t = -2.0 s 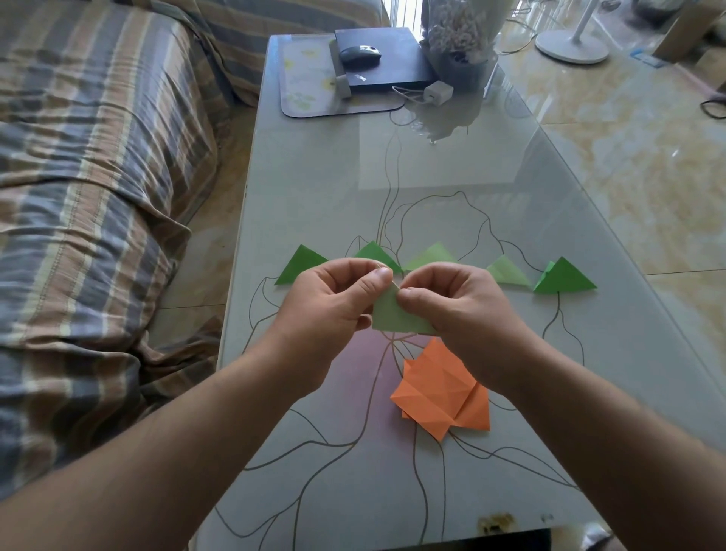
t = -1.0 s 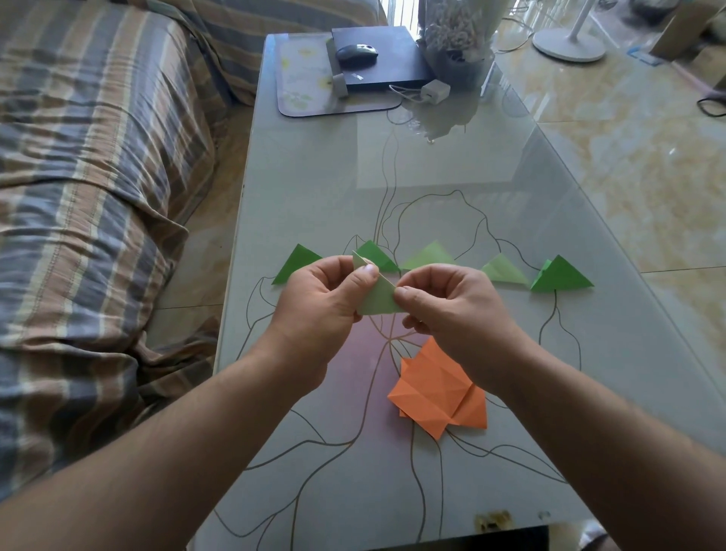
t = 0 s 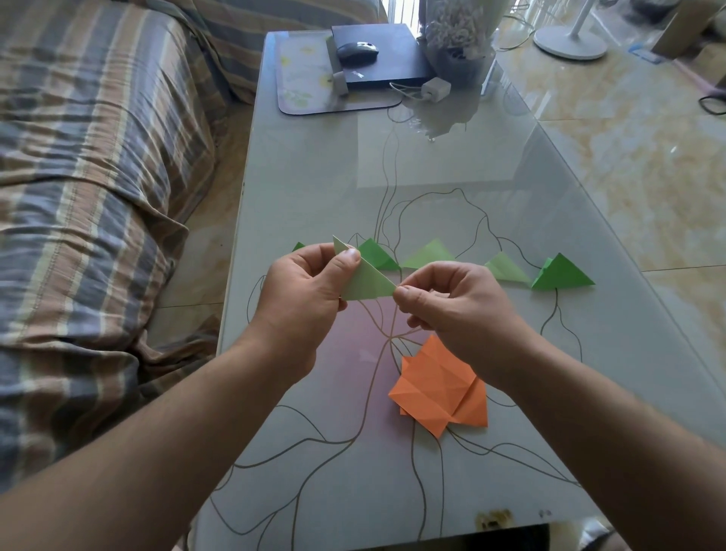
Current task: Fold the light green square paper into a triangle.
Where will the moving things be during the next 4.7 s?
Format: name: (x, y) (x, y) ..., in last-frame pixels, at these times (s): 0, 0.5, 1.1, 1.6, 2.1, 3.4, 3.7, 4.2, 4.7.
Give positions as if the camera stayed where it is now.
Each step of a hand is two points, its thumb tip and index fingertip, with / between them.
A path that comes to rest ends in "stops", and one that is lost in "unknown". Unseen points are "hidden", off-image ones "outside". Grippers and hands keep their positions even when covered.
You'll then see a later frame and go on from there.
light green folded paper: (365, 277) (362, 275) (415, 290) (388, 311) (391, 306) (371, 280) (369, 278) (372, 273) (392, 262)
left hand: (350, 252)/(355, 252) (347, 249)/(350, 254) (375, 308)/(406, 287) (391, 280)/(394, 286) (395, 275)/(393, 285) (361, 262)/(365, 264) (357, 259)/(356, 260) (358, 259)/(357, 260) (386, 281)/(387, 287)
right hand: (396, 292)/(401, 301) (425, 259)/(420, 279) (412, 270)/(413, 287) (390, 292)/(394, 301) (405, 292)/(403, 302) (402, 284)/(405, 294) (407, 284)/(408, 295) (418, 259)/(414, 275) (399, 279)/(410, 296)

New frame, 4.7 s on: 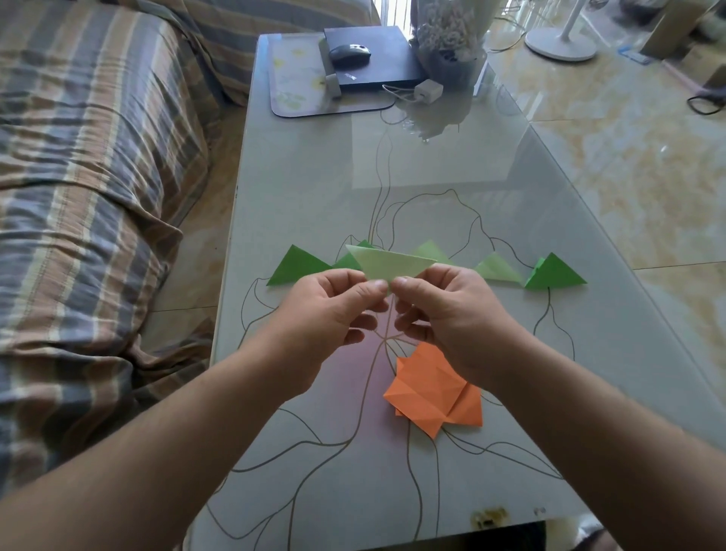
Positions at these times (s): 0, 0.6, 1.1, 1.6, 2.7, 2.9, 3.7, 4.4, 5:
light green folded paper: (386, 264) (385, 265) (385, 261) (382, 259) (412, 313) (413, 312) (389, 277) (392, 275) (422, 295)
left hand: (380, 282)/(381, 289) (372, 289)/(375, 298) (376, 282)/(378, 298) (373, 279)/(371, 295) (363, 299)/(375, 280) (403, 290)/(395, 301) (377, 284)/(376, 280) (384, 287)/(378, 306) (399, 302)/(393, 323)
right hand: (392, 281)/(403, 297) (387, 292)/(393, 300) (392, 284)/(400, 296) (398, 277)/(406, 285) (407, 274)/(408, 273) (409, 273)/(410, 259) (401, 289)/(410, 277) (393, 293)/(405, 306) (443, 303)/(442, 317)

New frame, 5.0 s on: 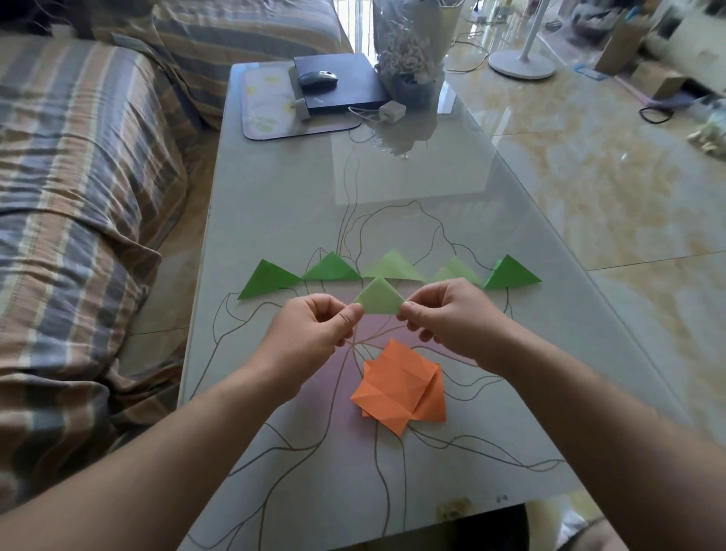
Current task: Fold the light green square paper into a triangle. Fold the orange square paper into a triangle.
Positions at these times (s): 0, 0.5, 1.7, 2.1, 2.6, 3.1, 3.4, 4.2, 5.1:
light green folded paper: (379, 298) (492, 291) (459, 306) (471, 301) stops
orange square paper: (396, 385) (405, 385) (391, 386) (385, 358) (371, 331) (342, 305) (346, 296) (357, 283) (353, 288)
left hand: (358, 306)/(354, 326) (413, 395)/(397, 355) (401, 409)/(391, 353) (366, 338)/(369, 329) (358, 328)/(366, 314) (330, 305)/(337, 291) (330, 303)/(336, 279) (340, 305)/(335, 270) (330, 288)/(323, 278)
right hand: (400, 304)/(400, 318) (511, 293)/(514, 308) (459, 331)/(463, 297) (401, 336)/(401, 322) (383, 301)/(385, 284) (372, 322)/(353, 302) (354, 324)/(353, 313) (364, 292)/(367, 304) (364, 294)/(376, 266)

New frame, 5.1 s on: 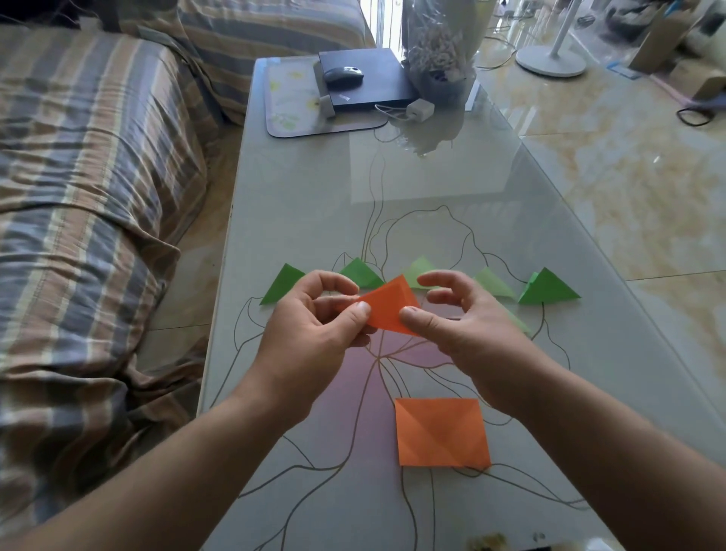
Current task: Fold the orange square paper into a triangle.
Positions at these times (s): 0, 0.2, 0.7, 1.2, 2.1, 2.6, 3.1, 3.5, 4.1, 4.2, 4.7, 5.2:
orange square paper: (389, 307) (410, 322) (419, 321) (414, 332) (405, 346) (405, 354) (406, 332) (410, 332) (413, 332) (414, 330) (408, 332) (407, 323)
left hand: (362, 304)/(355, 292) (374, 318)/(373, 301) (380, 329)/(373, 317) (387, 318)/(380, 290) (384, 321)/(378, 310) (385, 328)/(381, 320) (375, 314)/(358, 278) (366, 308)/(351, 271) (372, 303)/(354, 270) (370, 303)/(350, 269) (385, 317)/(364, 281) (396, 334)/(371, 290)
right hand: (401, 313)/(412, 281) (405, 328)/(402, 278) (410, 329)/(412, 282) (402, 324)/(400, 291) (394, 326)/(392, 303) (395, 325)/(394, 317) (408, 316)/(407, 304) (409, 313)/(408, 302) (410, 306)/(410, 298) (412, 305)/(412, 297) (407, 310)/(405, 301) (410, 303)/(409, 294)

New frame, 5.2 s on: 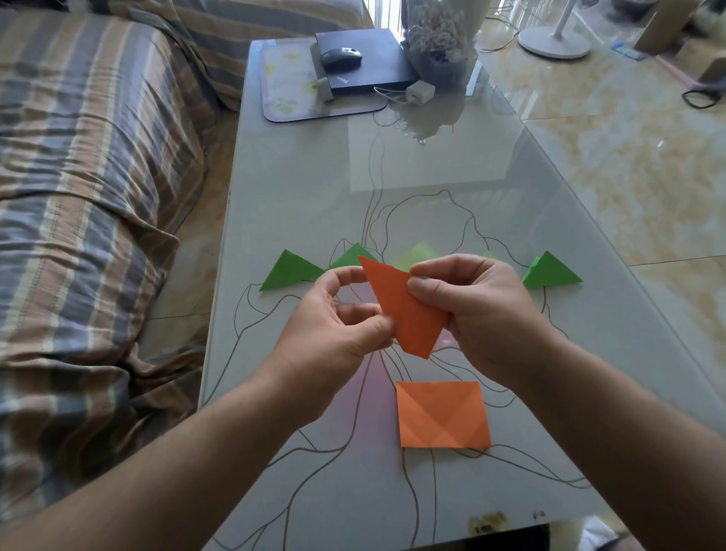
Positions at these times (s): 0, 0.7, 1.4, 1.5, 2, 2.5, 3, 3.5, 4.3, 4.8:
orange square paper: (408, 306) (411, 301) (416, 298) (416, 299) (379, 284) (388, 269) (385, 259) (364, 254) (352, 254) (349, 262)
left hand: (397, 317)/(372, 272) (404, 315)/(381, 279) (398, 334)/(404, 330) (396, 331)/(404, 321) (372, 290)/(360, 293) (378, 297)/(364, 289) (389, 285)/(389, 290) (370, 274)/(368, 285) (358, 269)/(355, 282) (379, 291)/(386, 301)
right hand: (411, 285)/(410, 276) (419, 283)/(418, 277) (418, 276)/(424, 274) (417, 276)/(423, 275) (407, 290)/(418, 293) (393, 289)/(400, 300) (396, 287)/(400, 299) (401, 278)/(413, 295) (415, 256)/(410, 276) (389, 293)/(392, 304)

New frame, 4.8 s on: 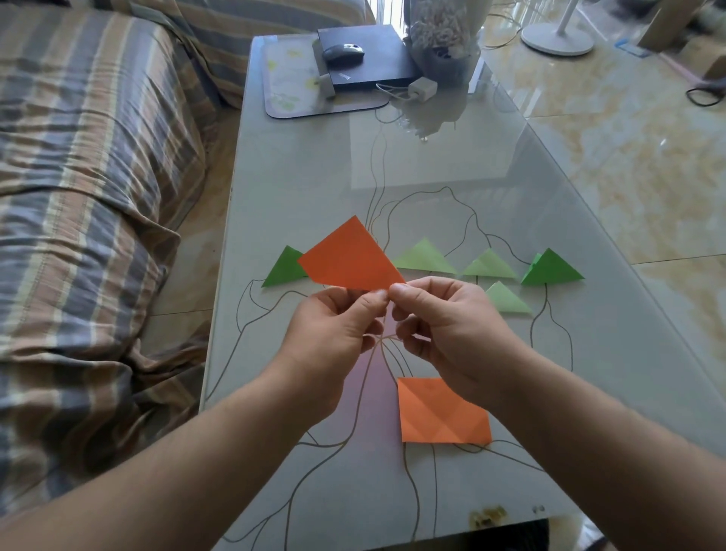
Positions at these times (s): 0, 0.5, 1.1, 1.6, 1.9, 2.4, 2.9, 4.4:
orange square paper: (352, 258) (359, 251) (367, 244) (373, 240) (407, 288) (408, 288) (385, 305) (398, 282)
left hand: (382, 287)/(388, 296) (367, 277)/(362, 285) (335, 257)/(344, 270) (341, 253)/(342, 257) (364, 285)/(368, 279) (366, 299)/(381, 293) (352, 278)/(338, 249) (384, 307)/(375, 272)
right hand: (391, 288)/(394, 299) (400, 279)/(406, 292) (405, 273)/(412, 286) (402, 276)/(404, 272) (438, 292)/(410, 255) (408, 287)/(408, 256) (392, 300)/(394, 280) (419, 288)/(411, 284)

